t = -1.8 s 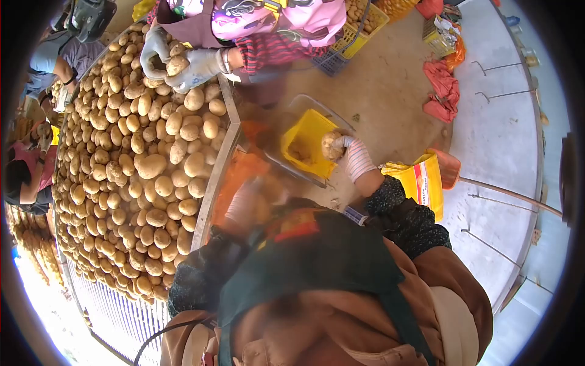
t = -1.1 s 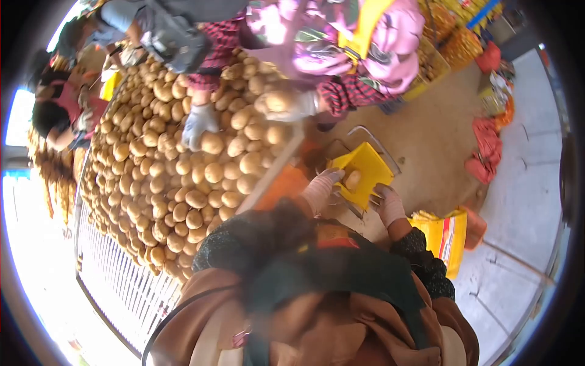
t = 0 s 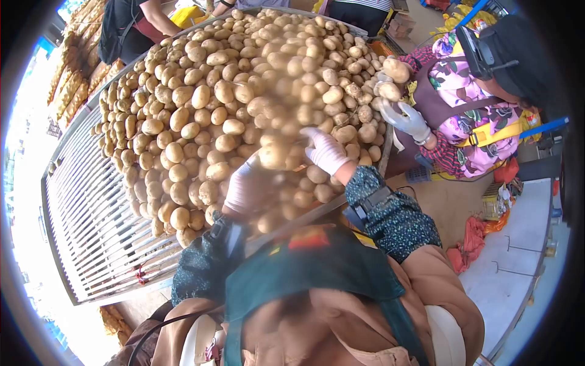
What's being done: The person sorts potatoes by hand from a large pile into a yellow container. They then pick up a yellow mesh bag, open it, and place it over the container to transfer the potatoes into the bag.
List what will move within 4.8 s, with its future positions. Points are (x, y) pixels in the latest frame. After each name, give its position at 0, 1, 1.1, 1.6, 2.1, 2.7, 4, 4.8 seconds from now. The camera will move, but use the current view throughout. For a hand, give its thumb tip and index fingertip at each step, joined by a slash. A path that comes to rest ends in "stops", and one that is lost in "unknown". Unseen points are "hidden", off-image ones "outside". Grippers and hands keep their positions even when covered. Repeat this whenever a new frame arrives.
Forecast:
round pale potato: (272, 156) (247, 177) (243, 177) (235, 192) (230, 204) (233, 200) (389, 238) hidden
large pale potato: hidden (256, 149) (251, 150) (238, 164) (232, 176) (234, 173) (401, 231) hidden
small oval potato: hidden hidden hidden hidden (307, 148) (299, 164) (396, 250) hidden
oval yellow potato: hidden hidden hidden (274, 145) (274, 145) (279, 141) (404, 242) hidden
left hand: (265, 162)/(282, 150) (240, 156)/(264, 140) (236, 159)/(259, 139) (214, 163)/(242, 153) (209, 176)/(243, 166) (213, 173)/(244, 162) (400, 225)/(400, 227) (323, 178)/(320, 170)
right hand: (307, 149)/(305, 137) (277, 139)/(277, 126) (282, 134)/(286, 115) (293, 137)/(289, 124) (305, 127)/(301, 132) (291, 147)/(273, 145) (406, 241)/(402, 238) (369, 208)/(371, 192)

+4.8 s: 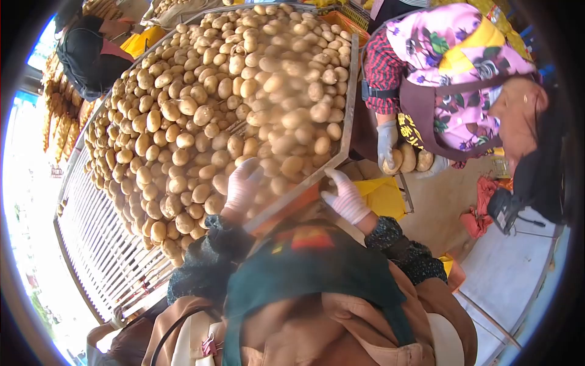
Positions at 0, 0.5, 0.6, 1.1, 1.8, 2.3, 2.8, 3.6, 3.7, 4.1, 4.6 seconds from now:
large brown potato: hidden hidden hidden hidden hidden (212, 146) (200, 149) (210, 162) (209, 164) (209, 174) (257, 180)
handful of tan potatoes: hidden hidden hidden hidden hidden hidden hidden (257, 176) (258, 177) (263, 156) (306, 177)
left hand: (263, 170)/(261, 161) (239, 147)/(235, 135) (245, 150)/(239, 138) (253, 150)/(245, 143) (234, 143)/(236, 124) (216, 144)/(216, 134) (198, 148)/(208, 137) (203, 145)/(223, 144) (202, 149)/(222, 148) (199, 162)/(226, 156) (245, 163)/(283, 154)
right hand: (326, 192)/(325, 173) (295, 165)/(283, 156) (294, 154)/(283, 141) (294, 118)/(296, 104) (299, 126)/(304, 111) (267, 145)/(262, 135) (249, 149)/(247, 143) (260, 187)/(263, 173) (262, 189)/(262, 173) (268, 152)/(260, 155) (325, 170)/(296, 162)

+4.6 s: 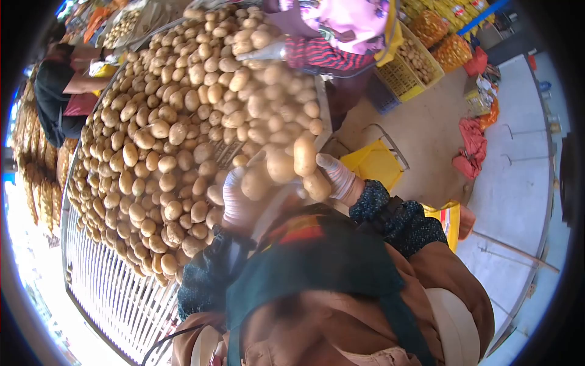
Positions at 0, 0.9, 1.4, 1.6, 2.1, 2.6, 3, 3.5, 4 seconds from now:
large brown potato: (256, 182) (358, 185) hidden hidden hidden hidden hidden hidden hidden
handful of tan potatoes: (303, 165) (383, 176) hidden hidden hidden hidden hidden hidden hidden
brown oval potato: hidden hidden hidden hidden hidden (251, 161) (221, 178) (207, 171) (204, 167)
left hand: (240, 169)/(273, 149) (360, 166)/(361, 168) (360, 170)/(362, 173) (331, 173)/(335, 171) (229, 208)/(232, 201) (219, 190)/(224, 181) (208, 179)/(224, 173) (184, 170)/(206, 162) (188, 166)/(204, 158)
right hand: (320, 153)/(287, 153) (395, 177)/(392, 179) (395, 197)/(389, 197) (373, 191)/(369, 190) (278, 160)/(280, 147) (254, 172)/(255, 153) (232, 180)/(227, 166) (227, 168)/(220, 162) (220, 163)/(217, 158)

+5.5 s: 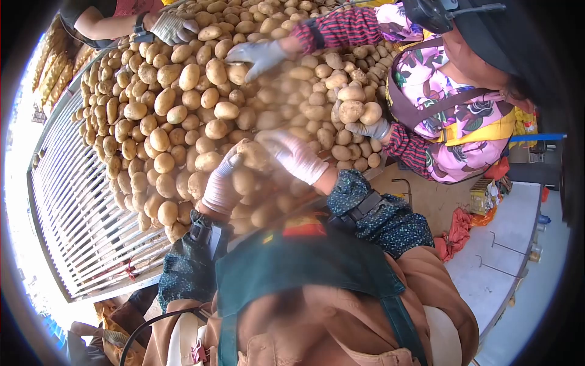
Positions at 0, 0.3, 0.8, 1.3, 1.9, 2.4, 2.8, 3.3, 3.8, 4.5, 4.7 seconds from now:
brown oval potato: (244, 180) (227, 171) (224, 163) (228, 151) hidden hidden hidden hidden hidden hidden (377, 225)
large rough potato: (255, 156) (233, 145) (230, 140) (236, 130) (254, 126) hidden hidden hidden hidden (371, 194) (392, 201)
large round potato: hidden hidden hidden (255, 130) (272, 125) (261, 152) (267, 160) (298, 164) (335, 176) (397, 187) (421, 206)
small round potato: hidden hidden hidden hidden (285, 146) (280, 170) (283, 178) (313, 183) (345, 195) (393, 208) (416, 227)
left hand: (237, 156)/(254, 147) (213, 144)/(235, 135) (213, 136)/(232, 131) (226, 128)/(236, 122) (255, 130)/(253, 120) (246, 153)/(249, 146) (257, 155)/(261, 152) (294, 158)/(292, 147) (323, 173)/(324, 170) (371, 204)/(369, 175) (388, 216)/(389, 182)
right hand: (263, 154)/(263, 136) (273, 168)/(275, 148) (267, 138)/(260, 127) (259, 137)/(255, 124) (280, 129)/(265, 124) (270, 160)/(254, 151) (270, 173)/(264, 154) (302, 180)/(294, 157) (341, 184)/(325, 171) (406, 196)/(387, 175) (433, 216)/(409, 194)

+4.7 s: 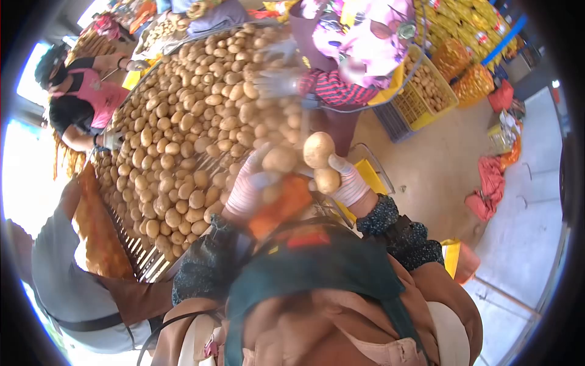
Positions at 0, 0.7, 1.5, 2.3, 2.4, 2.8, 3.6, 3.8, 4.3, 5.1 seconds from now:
large rough potato: (280, 160) (325, 181) hidden hidden hidden hidden hidden hidden hidden hidden
large round potato: (318, 150) (379, 189) hidden hidden hidden hidden hidden hidden hidden hidden
small round potato: (326, 179) (375, 211) hidden hidden hidden hidden hidden hidden hidden hidden
smooth yellow potato: hidden hidden hidden hidden hidden hidden hidden (155, 137) (148, 152) (157, 149)
round pale potato: hidden hidden hidden hidden hidden hidden hidden hidden (140, 146) (152, 140)
left hand: (274, 177)/(273, 143) (320, 164)/(330, 169) (265, 174)/(270, 170) (169, 151)/(164, 137) (170, 153)/(167, 138) (169, 150)/(166, 142) (168, 153)/(164, 143) (157, 137)/(158, 133) (132, 145)/(147, 136) (138, 143)/(159, 133)
right hand: (334, 155)/(304, 144) (387, 190)/(375, 187) (352, 188)/(350, 184) (254, 145)/(257, 134) (255, 145)/(257, 135) (255, 145)/(257, 135) (187, 126)/(178, 118) (188, 121)/(174, 116) (160, 129)/(166, 124) (176, 141)/(181, 142)

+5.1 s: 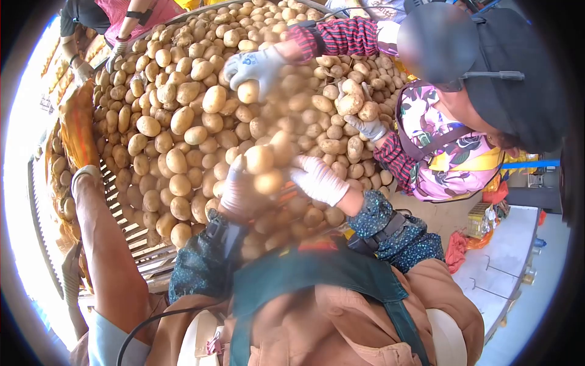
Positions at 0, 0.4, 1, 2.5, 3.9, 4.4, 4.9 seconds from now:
smooth yellow potato: (268, 181) (261, 179) (269, 182) (262, 159) hidden hidden hidden
round pale potato: (259, 159) (247, 157) (259, 162) (251, 142) (309, 233) (365, 256) (398, 290)
oval yellow potato: (282, 148) (273, 144) (283, 150) (269, 127) (303, 214) (366, 240) (405, 277)
long tan potato: hidden hidden hidden hidden (343, 217) (389, 236) (418, 270)
small tan potato: hidden hidden hidden hidden (358, 237) (389, 256) (412, 286)
left hand: (232, 154)/(269, 149) (225, 152)/(258, 150) (254, 165)/(271, 153) (234, 140)/(261, 132) (292, 220)/(312, 200) (363, 244)/(375, 226) (408, 283)/(415, 265)
right hand: (288, 172)/(289, 171) (324, 191)/(326, 188) (306, 121)/(302, 112) (273, 97)/(269, 93) (343, 234)/(346, 206) (391, 248)/(391, 219) (416, 279)/(420, 258)

